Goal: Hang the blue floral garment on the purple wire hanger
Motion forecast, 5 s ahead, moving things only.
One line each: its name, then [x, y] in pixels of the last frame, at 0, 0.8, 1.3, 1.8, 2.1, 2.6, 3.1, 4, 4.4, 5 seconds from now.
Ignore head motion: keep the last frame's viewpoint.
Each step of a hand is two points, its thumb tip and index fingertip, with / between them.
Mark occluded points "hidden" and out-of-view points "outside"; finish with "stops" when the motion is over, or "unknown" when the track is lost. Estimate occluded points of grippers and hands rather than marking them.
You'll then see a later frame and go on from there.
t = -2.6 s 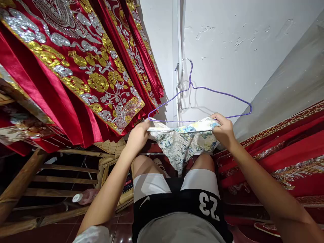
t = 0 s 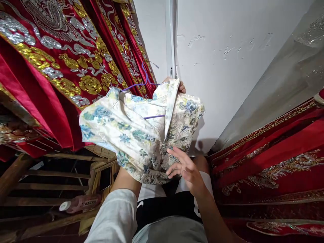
blue floral garment: [144, 135] [166, 139] [170, 137] [172, 135] [174, 135] [172, 136] [172, 131] [191, 154] [180, 159] [171, 148]
right hand: [182, 172]/[175, 148] [176, 156]/[178, 158] [179, 156]/[179, 164] [176, 122]/[176, 129] [173, 101]/[172, 113] [173, 112]/[176, 123] [175, 148]/[178, 157] [185, 150]/[176, 152] unknown

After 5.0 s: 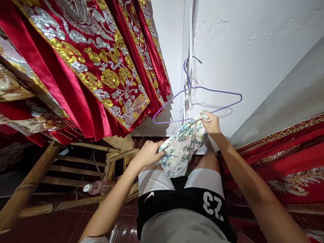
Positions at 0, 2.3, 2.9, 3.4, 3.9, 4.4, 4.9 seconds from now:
blue floral garment: [182, 144] [182, 125] [173, 160] [177, 123] [184, 131] [180, 131] [183, 129]
purple wire hanger: [193, 101] [155, 95] [182, 142] [194, 99] stops
left hand: [165, 152]/[164, 152] [153, 96]/[147, 108] [198, 126]/[199, 123] [163, 131]/[161, 126] [182, 153]/[178, 142] [180, 155]/[174, 143] [179, 151]/[173, 145]
right hand: [200, 120]/[200, 121] [221, 96]/[199, 102] [230, 133]/[226, 140] unknown

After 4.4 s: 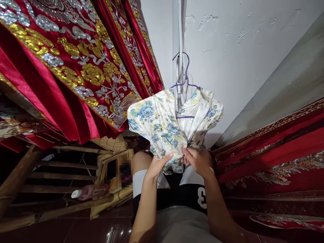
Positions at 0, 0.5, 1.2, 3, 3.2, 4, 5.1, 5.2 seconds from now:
blue floral garment: [173, 130] [176, 127] [181, 123] [185, 163] [185, 169] [172, 144] [179, 135] [181, 137]
left hand: [173, 154]/[167, 142] [172, 149]/[166, 144] [180, 148]/[182, 150] [193, 153]/[193, 159] [193, 156]/[197, 160] [155, 142]/[147, 149] [149, 112]/[151, 115] [147, 125]/[147, 129]
right hand: [182, 149]/[184, 160] [181, 151]/[182, 159] [188, 82]/[188, 89] [191, 135]/[177, 150] [178, 146]/[172, 147] [185, 118]/[180, 113] [204, 119]/[205, 122] [202, 121]/[204, 123]

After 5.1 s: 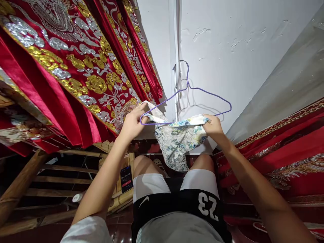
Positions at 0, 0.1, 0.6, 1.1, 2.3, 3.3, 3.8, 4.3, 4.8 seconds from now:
blue floral garment: [178, 138] [180, 140] [170, 140] [173, 143] [182, 133] [155, 128] [167, 134] [168, 132] [180, 127]
purple wire hanger: [187, 103] [187, 103] [187, 103] [187, 103] [187, 103] hidden hidden [172, 102] [172, 102]
left hand: [149, 116]/[150, 119] [147, 129]/[147, 133] [145, 105]/[149, 105] [157, 102]/[162, 102] [146, 111]/[147, 111] unknown
right hand: [202, 122]/[203, 125] [201, 125]/[203, 127] [199, 128]/[202, 130] [197, 129]/[198, 130] [234, 109]/[215, 113] [180, 171]/[175, 152] [184, 154]/[179, 156] [175, 157]/[176, 164] [178, 154]/[177, 161]

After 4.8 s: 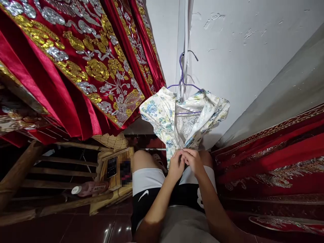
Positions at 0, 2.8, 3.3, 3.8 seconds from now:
blue floral garment: [182, 124] [190, 163] [174, 144] [178, 139]
left hand: [183, 158]/[185, 154] [186, 151]/[186, 132] [159, 142]/[152, 148] [148, 136]/[151, 137]
right hand: [180, 151]/[179, 157] [183, 142]/[183, 151] [185, 116]/[184, 101] [203, 122]/[201, 122]

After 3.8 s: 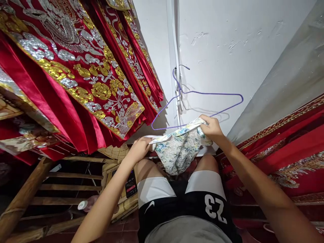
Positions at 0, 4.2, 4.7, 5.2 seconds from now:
blue floral garment: [180, 145] [173, 139] [174, 135] [185, 133]
purple wire hanger: [190, 106] hidden [184, 102] [184, 102]
right hand: [202, 126]/[200, 126] [190, 148]/[194, 151] [189, 147]/[192, 156] [183, 148]/[183, 155]

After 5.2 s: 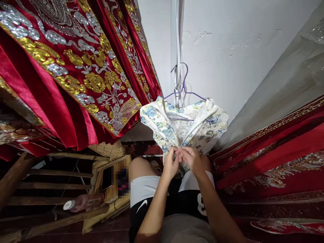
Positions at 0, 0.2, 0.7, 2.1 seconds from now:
left hand: [179, 153]/[180, 154] [182, 153]/[182, 156] [176, 126]/[177, 124] [138, 115]/[140, 117]
right hand: [179, 147]/[179, 154] [185, 121]/[185, 127] [186, 109]/[184, 115] [185, 151]/[185, 159]

